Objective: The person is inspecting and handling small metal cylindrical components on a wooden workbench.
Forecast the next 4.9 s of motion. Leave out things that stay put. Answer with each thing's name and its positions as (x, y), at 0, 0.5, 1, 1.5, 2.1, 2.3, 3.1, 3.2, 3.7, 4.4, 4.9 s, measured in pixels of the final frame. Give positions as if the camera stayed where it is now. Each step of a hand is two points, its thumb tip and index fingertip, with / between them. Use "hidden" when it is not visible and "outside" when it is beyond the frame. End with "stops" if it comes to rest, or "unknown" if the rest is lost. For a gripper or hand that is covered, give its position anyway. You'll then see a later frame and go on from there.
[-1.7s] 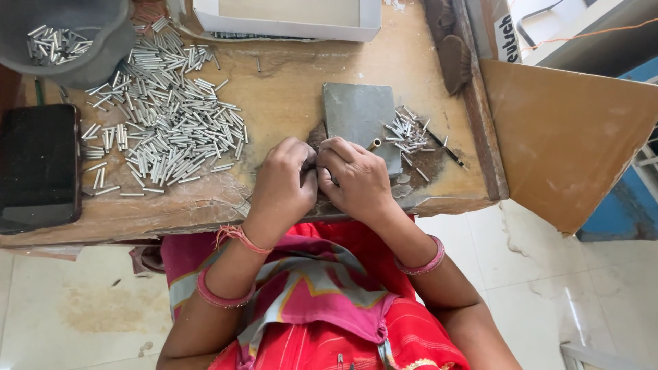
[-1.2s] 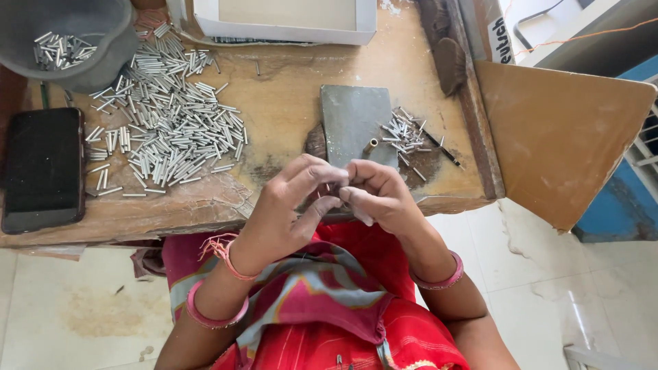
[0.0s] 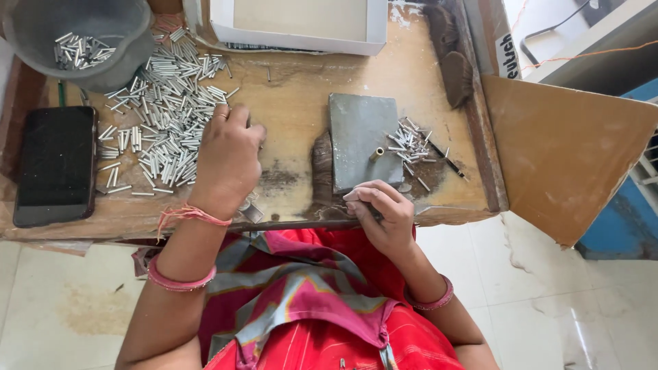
small silver metal pin: hidden (325, 179) (351, 200) (354, 206) (355, 211) (358, 211) (360, 218) (358, 214) (364, 219) (358, 207) (401, 156)
left hand: (248, 147)/(256, 143) (316, 188)/(326, 175) (345, 204)/(350, 193) (349, 211)/(347, 209) (350, 214)/(339, 212) (354, 217)/(346, 215) (356, 218)/(348, 218) (355, 219)/(347, 215) (354, 218)/(350, 222) (349, 200)/(345, 211) (331, 166)/(329, 131)
right hand: (355, 201)/(353, 196) (353, 195)/(351, 192) (364, 195)/(356, 196) (376, 213)/(374, 209) (369, 213)/(367, 207) (370, 215)/(366, 206) (370, 219)/(369, 210) (367, 218)/(368, 209) (372, 219)/(376, 214) (364, 210)/(364, 202) (398, 170)/(407, 162)

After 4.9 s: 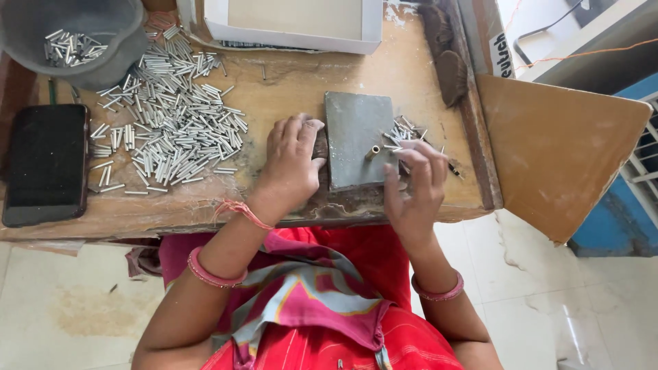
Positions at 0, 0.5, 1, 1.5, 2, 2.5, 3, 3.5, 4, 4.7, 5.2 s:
small silver metal pin: hidden hidden hidden hidden hidden hidden hidden (330, 185) (338, 202) (344, 211) (344, 209)
left hand: (323, 160)/(320, 124) (297, 117)/(318, 110) (310, 159)/(309, 153) (310, 178)/(311, 170) (333, 198)/(337, 190) (327, 194)/(326, 198) (223, 173)/(225, 166) (315, 190)/(320, 182) (333, 206)/(338, 197) (339, 216)/(330, 212) (338, 215)/(326, 212)
right hand: (390, 162)/(399, 154) (318, 182)/(317, 173) (321, 178)/(319, 168) (324, 176)/(323, 166) (345, 196)/(340, 192) (337, 202)/(338, 191) (345, 204)/(350, 198) (341, 199)/(343, 196) (353, 198)/(347, 196) (363, 215)/(361, 213) (359, 215)/(355, 210)

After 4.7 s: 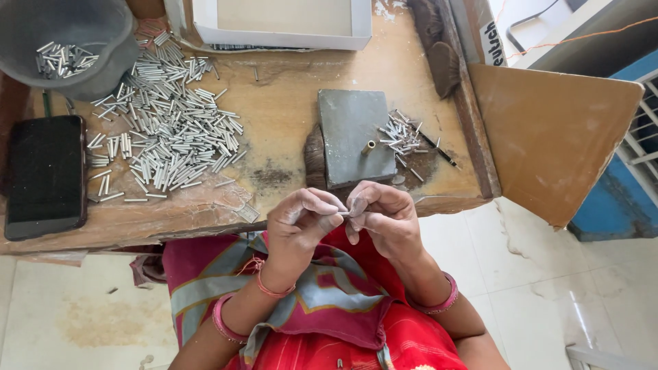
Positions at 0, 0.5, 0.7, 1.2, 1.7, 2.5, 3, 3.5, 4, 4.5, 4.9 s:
small silver metal pin: (343, 213) (343, 211) (344, 212) (352, 218) (356, 219) (360, 221) (368, 167) hidden hidden hidden hidden
left hand: (338, 218)/(329, 214) (338, 217)/(326, 214) (340, 220)/(332, 216) (342, 220)/(337, 219) (350, 222)/(341, 218) (355, 223)/(345, 221) (339, 170)/(332, 163) (320, 150)/(312, 140) (276, 122)/(304, 122) (309, 176)/(309, 163) (314, 175)/(313, 162)
right hand: (362, 216)/(360, 214) (358, 216)/(354, 211) (356, 215)/(352, 207) (362, 220)/(360, 208) (361, 221)/(367, 214) (363, 225)/(369, 219) (374, 170)/(377, 169) (320, 211)/(321, 195) (319, 180)/(315, 167) (321, 172)/(319, 164) (338, 171)/(337, 167)

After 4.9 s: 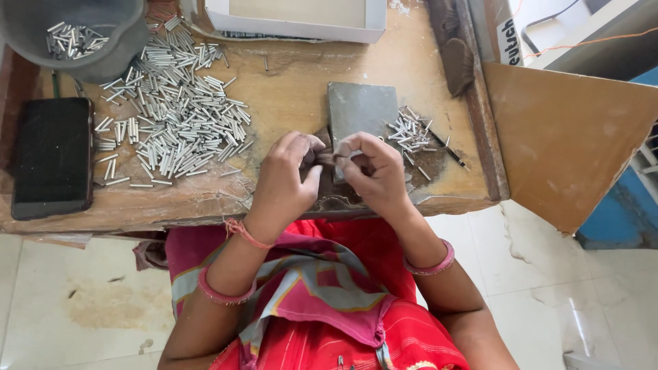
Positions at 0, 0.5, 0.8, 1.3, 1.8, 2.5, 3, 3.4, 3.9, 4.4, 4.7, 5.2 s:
small silver metal pin: hidden hidden hidden hidden (345, 183) (341, 198) (347, 205) (344, 198) (351, 202) (354, 203) (357, 205) (357, 213)
left hand: (320, 167)/(320, 154) (330, 182)/(327, 180) (326, 193)/(324, 194) (241, 166)/(239, 160) (340, 190)/(341, 181) (332, 204)/(331, 201) (341, 211)/(332, 208) (341, 206)/(332, 204) (344, 205)/(336, 204) (349, 207)/(340, 204) (349, 208)/(343, 209) (351, 213)/(343, 211)
right hand: (345, 165)/(344, 160) (338, 212)/(338, 206) (335, 200)/(335, 188) (343, 191)/(345, 184) (358, 183)/(352, 186) (362, 204)/(360, 202) (362, 206)/(360, 201) (354, 205)/(348, 196) (362, 208)/(362, 189) (361, 206)/(367, 201) (366, 206)/(371, 200) (363, 217)/(368, 211)

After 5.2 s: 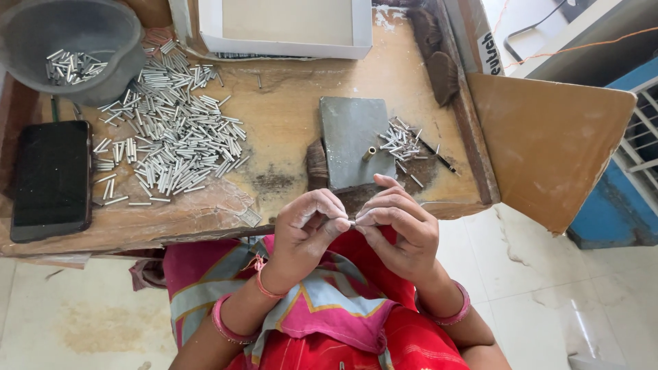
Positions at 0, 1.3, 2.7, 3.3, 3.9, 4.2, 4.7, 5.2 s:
small silver metal pin: (353, 222) (393, 153) hidden hidden hidden hidden hidden hidden
left hand: (347, 223)/(339, 221) (352, 201)/(321, 135) (312, 177)/(311, 171) (334, 197)/(333, 193) (327, 203)/(320, 208) (300, 179)/(296, 174) (305, 189)/(308, 169) (315, 185)/(314, 175)
right hand: (359, 226)/(363, 220) (395, 164)/(397, 158) (325, 173)/(325, 166) (347, 211)/(341, 197) (334, 212)/(335, 201) (334, 186)/(330, 179) (322, 187)/(321, 179) (337, 177)/(339, 172)

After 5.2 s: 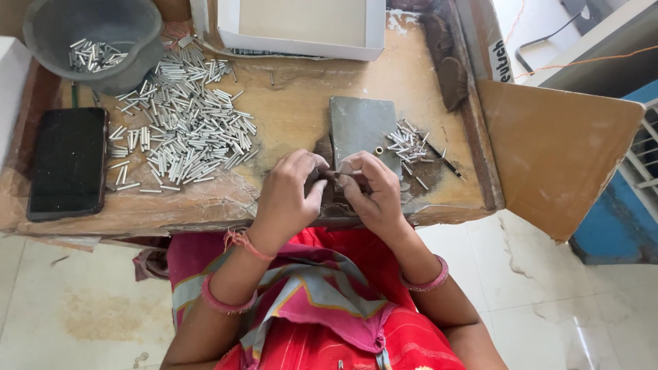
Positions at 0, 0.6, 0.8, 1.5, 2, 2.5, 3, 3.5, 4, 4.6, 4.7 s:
short brass tube: (377, 151) (377, 151) (377, 151) (372, 167) (371, 165) (361, 174) (376, 174) (369, 170) stops
small piece of brown putty: (330, 175) (348, 191) (360, 197) hidden hidden hidden (380, 162) (360, 197) (306, 188) (341, 214) (346, 213)
left hand: (322, 183)/(322, 173) (341, 199)/(338, 198) (359, 202)/(356, 203) (370, 176)/(365, 169) (366, 176)/(362, 165) (368, 179)/(361, 170) (378, 181)/(375, 157) (356, 199)/(354, 195) (298, 190)/(295, 189) (335, 220)/(335, 216) (337, 219)/(337, 209)
right hand: (344, 177)/(346, 172) (356, 207)/(358, 188) (369, 206)/(372, 199) (391, 165)/(388, 164) (371, 175)/(368, 149) (382, 182)/(376, 157) (393, 159)/(391, 158) (370, 204)/(369, 195) (335, 194)/(334, 182) (350, 219)/(350, 212) (356, 216)/(356, 211)

